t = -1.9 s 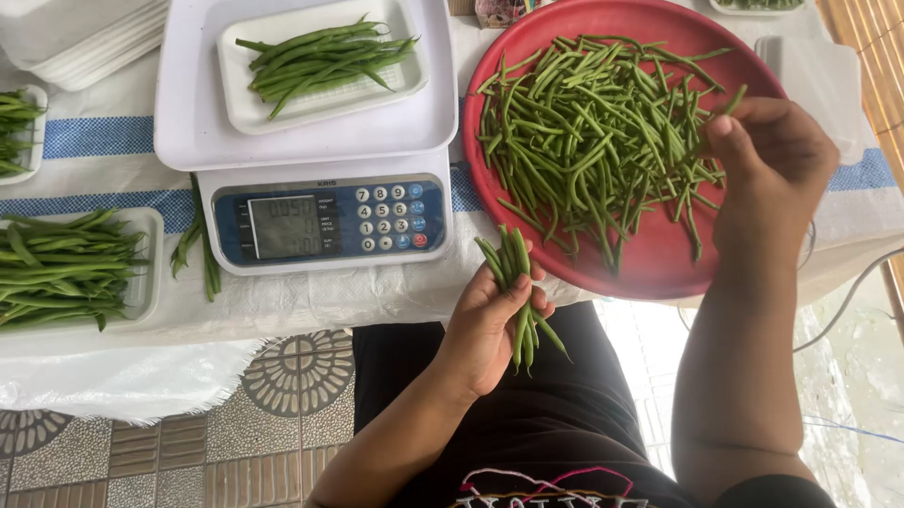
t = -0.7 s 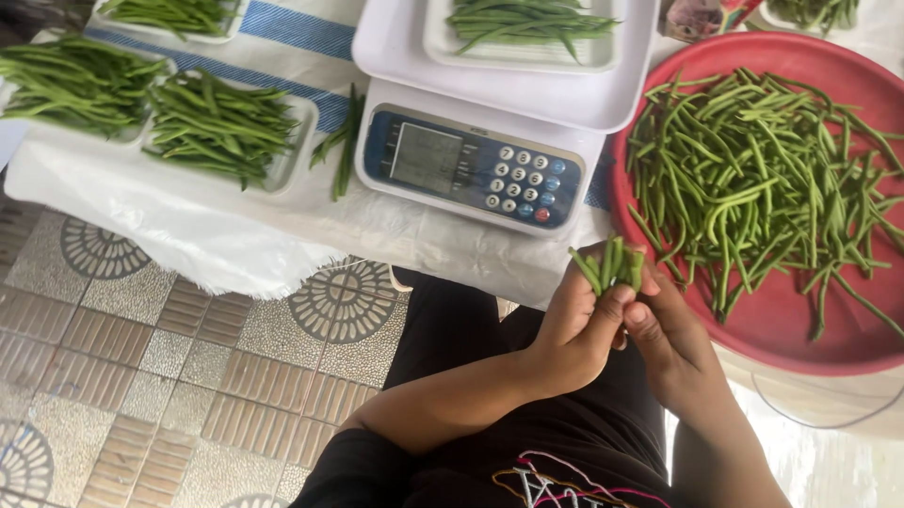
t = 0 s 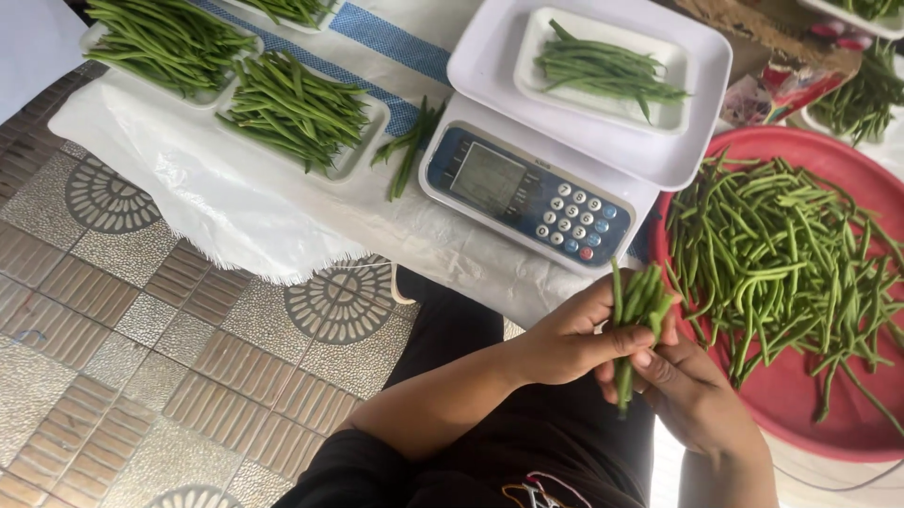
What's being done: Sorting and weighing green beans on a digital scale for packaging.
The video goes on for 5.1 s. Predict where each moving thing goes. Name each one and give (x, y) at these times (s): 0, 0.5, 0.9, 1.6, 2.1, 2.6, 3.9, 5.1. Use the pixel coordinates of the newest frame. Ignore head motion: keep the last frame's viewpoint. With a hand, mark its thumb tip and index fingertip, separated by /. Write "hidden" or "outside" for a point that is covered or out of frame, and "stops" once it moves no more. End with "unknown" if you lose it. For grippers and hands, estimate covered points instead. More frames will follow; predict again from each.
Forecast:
bunch of green beans: (636, 316) (671, 64) (620, 56) hidden hidden hidden hidden hidden
bunch of green beans: hidden hidden hidden hidden hidden hidden outside (729, 272)
left hand: (648, 337)/(674, 301) (520, 252)/(510, 231) (525, 265)/(525, 268) (524, 259)/(525, 263) (541, 272)/(543, 273) (696, 361)/(687, 351) (682, 339)/(671, 342) (731, 290)/(727, 294)
right hand: (637, 355)/(611, 367) (686, 95)/(691, 82) (634, 68)/(636, 44) (660, 21)/outside (685, 284)/(685, 249) (866, 364)/(865, 344) (856, 298)/(864, 305) (751, 361)/(730, 318)

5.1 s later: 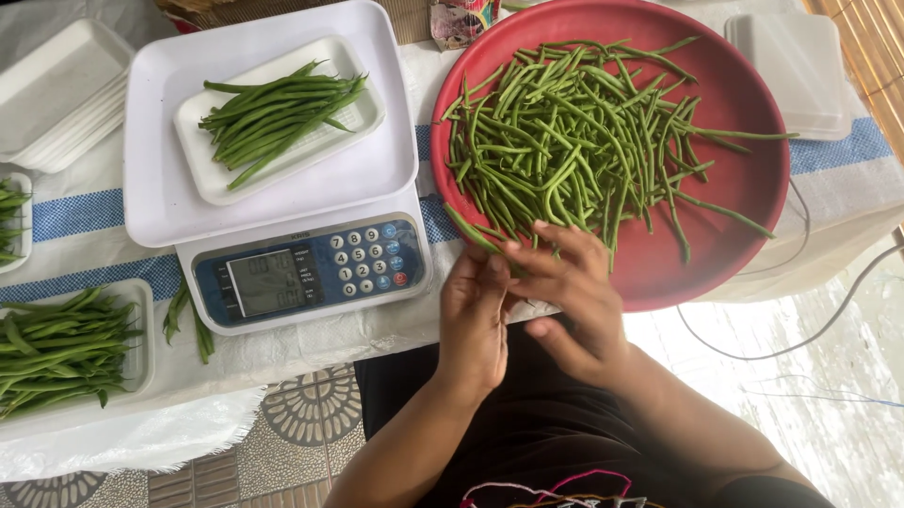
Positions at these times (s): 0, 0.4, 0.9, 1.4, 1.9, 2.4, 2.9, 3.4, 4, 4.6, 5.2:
bunch of green beans: (483, 241) (548, 276) (530, 303) (534, 313) (524, 314) (509, 326) (505, 326) (496, 328) (504, 325) (503, 317) (500, 316)
handful of loose green beans: hidden hidden hidden hidden hidden hidden (566, 130) (599, 30) (624, 102) hidden hidden
left hand: (502, 250)/(511, 247) (557, 290)/(549, 282) (528, 291)/(539, 285) (532, 299)/(546, 287) (522, 298)/(533, 297) (506, 311)/(519, 304) (502, 312)/(515, 303) (494, 315)/(508, 304) (502, 309)/(514, 303) (503, 299)/(515, 292) (496, 297)/(509, 288)
right hand: (532, 330)/(506, 287) (556, 255)/(556, 246) (605, 216)/(608, 203) (579, 181)/(636, 88) (641, 173)/(647, 117) (522, 205)/(475, 105) (517, 206)/(516, 113) (594, 71)/(607, 38) (647, 86)/(642, 68) (469, 238)/(468, 149) (625, 101)/(616, 38)

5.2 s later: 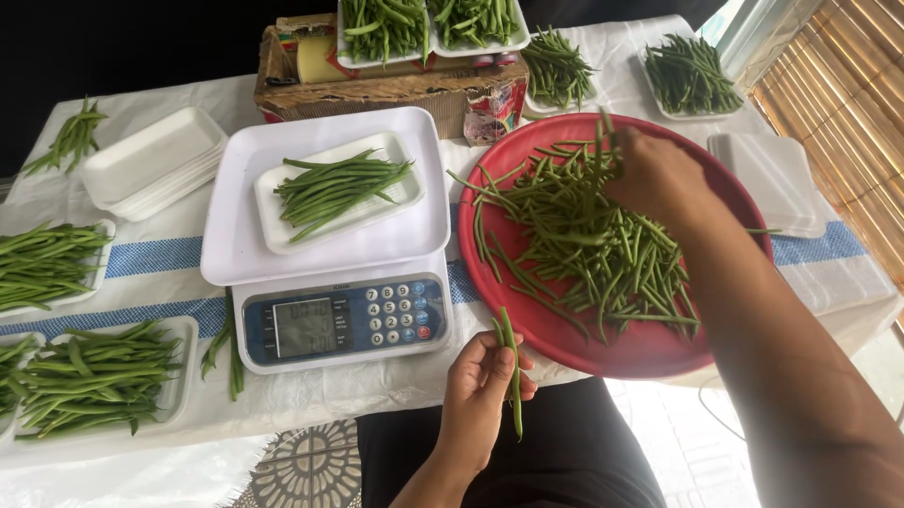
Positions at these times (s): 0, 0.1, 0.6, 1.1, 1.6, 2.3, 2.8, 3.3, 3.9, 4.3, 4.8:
bunch of green beans: (511, 368) (517, 368) (498, 354) (508, 315) (475, 342) (501, 363) (502, 381) (501, 377) (480, 336) (503, 376) (498, 352)
left hand: (509, 349)/(521, 344) (515, 348)/(525, 342) (495, 338)/(504, 313) (510, 305)/(516, 292) (466, 329)/(473, 312) (496, 341)/(508, 326) (506, 358)/(514, 353) (495, 355)/(508, 339) (461, 319)/(468, 300) (508, 345)/(520, 334) (505, 350)/(506, 327)
right hand: (621, 194)/(612, 146) (619, 174)/(630, 134) (487, 196)/(508, 193) (523, 339)/(522, 325) (544, 302)/(543, 295) (591, 258)/(586, 256) (519, 342)/(513, 331) (650, 238)/(646, 234) (521, 361)/(526, 348) (532, 340)/(523, 344) (525, 338)/(512, 322)

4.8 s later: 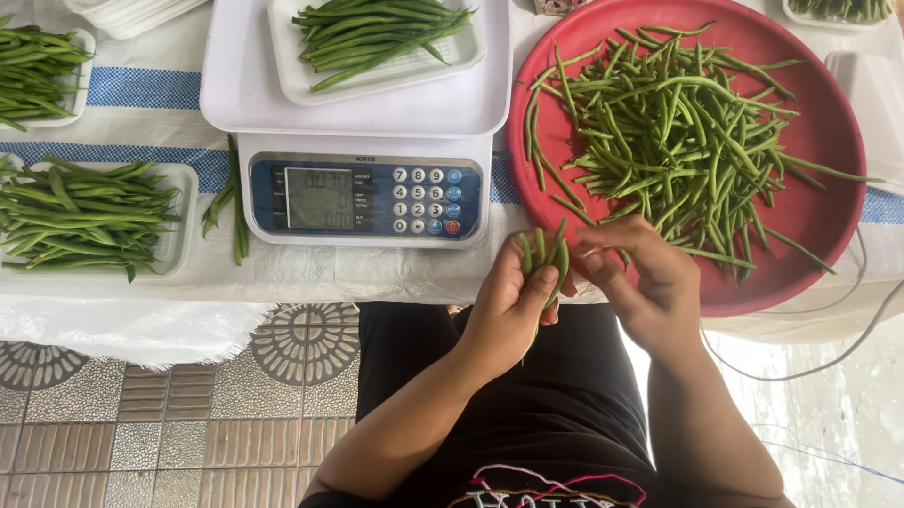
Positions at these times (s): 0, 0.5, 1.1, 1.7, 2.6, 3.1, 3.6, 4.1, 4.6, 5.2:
bunch of green beans: (545, 268) (544, 277) (532, 285) (522, 280) (480, 285) (494, 290) (496, 289) (486, 289) (458, 273) (453, 280)
left hand: (555, 267)/(559, 242) (550, 275)/(562, 270) (548, 280)/(557, 270) (525, 250)/(535, 242) (474, 252)/(480, 240) (495, 257)/(498, 245) (495, 258)/(500, 246) (485, 258)/(491, 246) (455, 244)/(463, 218) (460, 260)/(474, 236)
right hand: (585, 258)/(576, 237) (558, 260)/(561, 245) (698, 191)/(726, 184) (674, 260)/(661, 265) (547, 131)/(531, 114) (581, 133)/(556, 129) (612, 84)/(600, 87) (556, 53)/(570, 61) (480, 290)/(476, 282) (465, 292)/(470, 277)

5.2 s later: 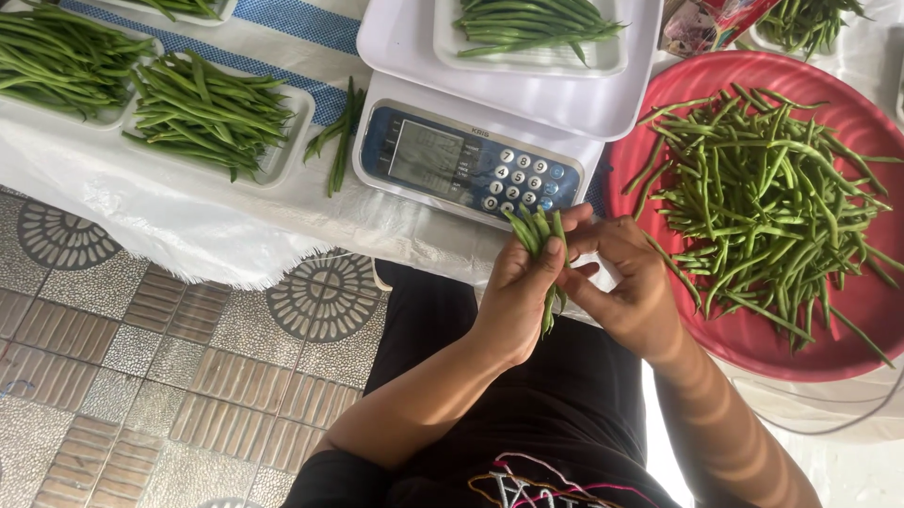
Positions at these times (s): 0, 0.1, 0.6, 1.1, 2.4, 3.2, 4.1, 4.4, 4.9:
bunch of green beans: (544, 257) (547, 255) (536, 259) (492, 239) hidden hidden hidden hidden hidden
left hand: (559, 239)/(575, 222) (562, 241)/(578, 224) (544, 242)/(558, 240) (515, 250)/(491, 195) (503, 223)/(480, 205) (585, 268)/(598, 257) (644, 267)/(655, 267) (643, 269)/(656, 267) (642, 262)/(666, 255)
right hand: (553, 271)/(561, 258) (561, 265)/(569, 259) (553, 264)/(551, 254) (514, 257)/(527, 251) (498, 28)/outside (735, 231)/(761, 200) (838, 176)/(836, 172) (827, 171)/(839, 154) (766, 231)/(744, 238)

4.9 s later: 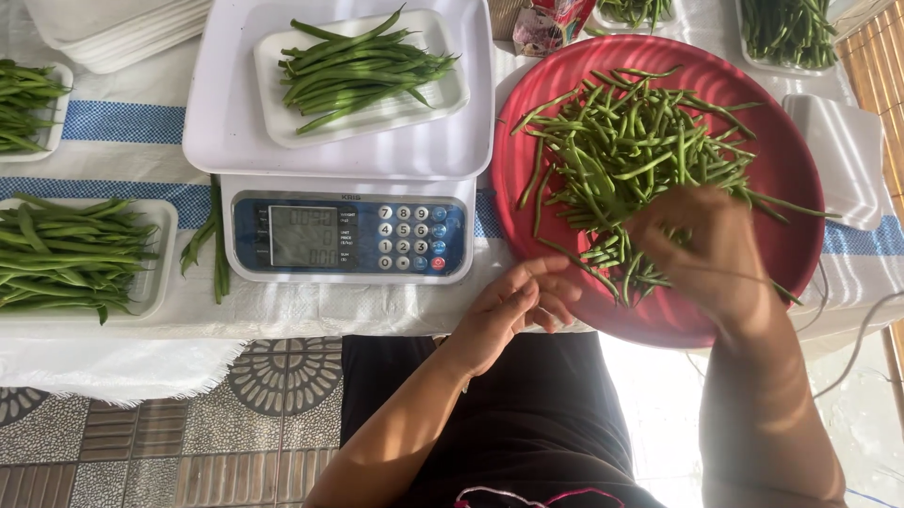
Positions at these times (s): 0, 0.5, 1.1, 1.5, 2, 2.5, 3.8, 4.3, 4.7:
small bunch of green beans: hidden (532, 309) (521, 297) (511, 279) (523, 291) (527, 309) (481, 300) (465, 292) (471, 296)
left hand: (537, 287)/(566, 264) (520, 279)/(538, 259) (524, 282)/(544, 282) (515, 255)/(541, 237) (497, 252)/(522, 244) (481, 296)/(521, 273) (478, 279)/(485, 266) (459, 276)/(468, 252) (465, 279)/(476, 254)
right hand: (643, 222)/(627, 233) (599, 173)/(609, 164) (635, 161)/(645, 156) (627, 237)/(619, 226) (564, 320)/(549, 301) (562, 318)/(544, 306) (732, 147)/(724, 174) (551, 257)/(552, 250) (565, 235)/(579, 234)

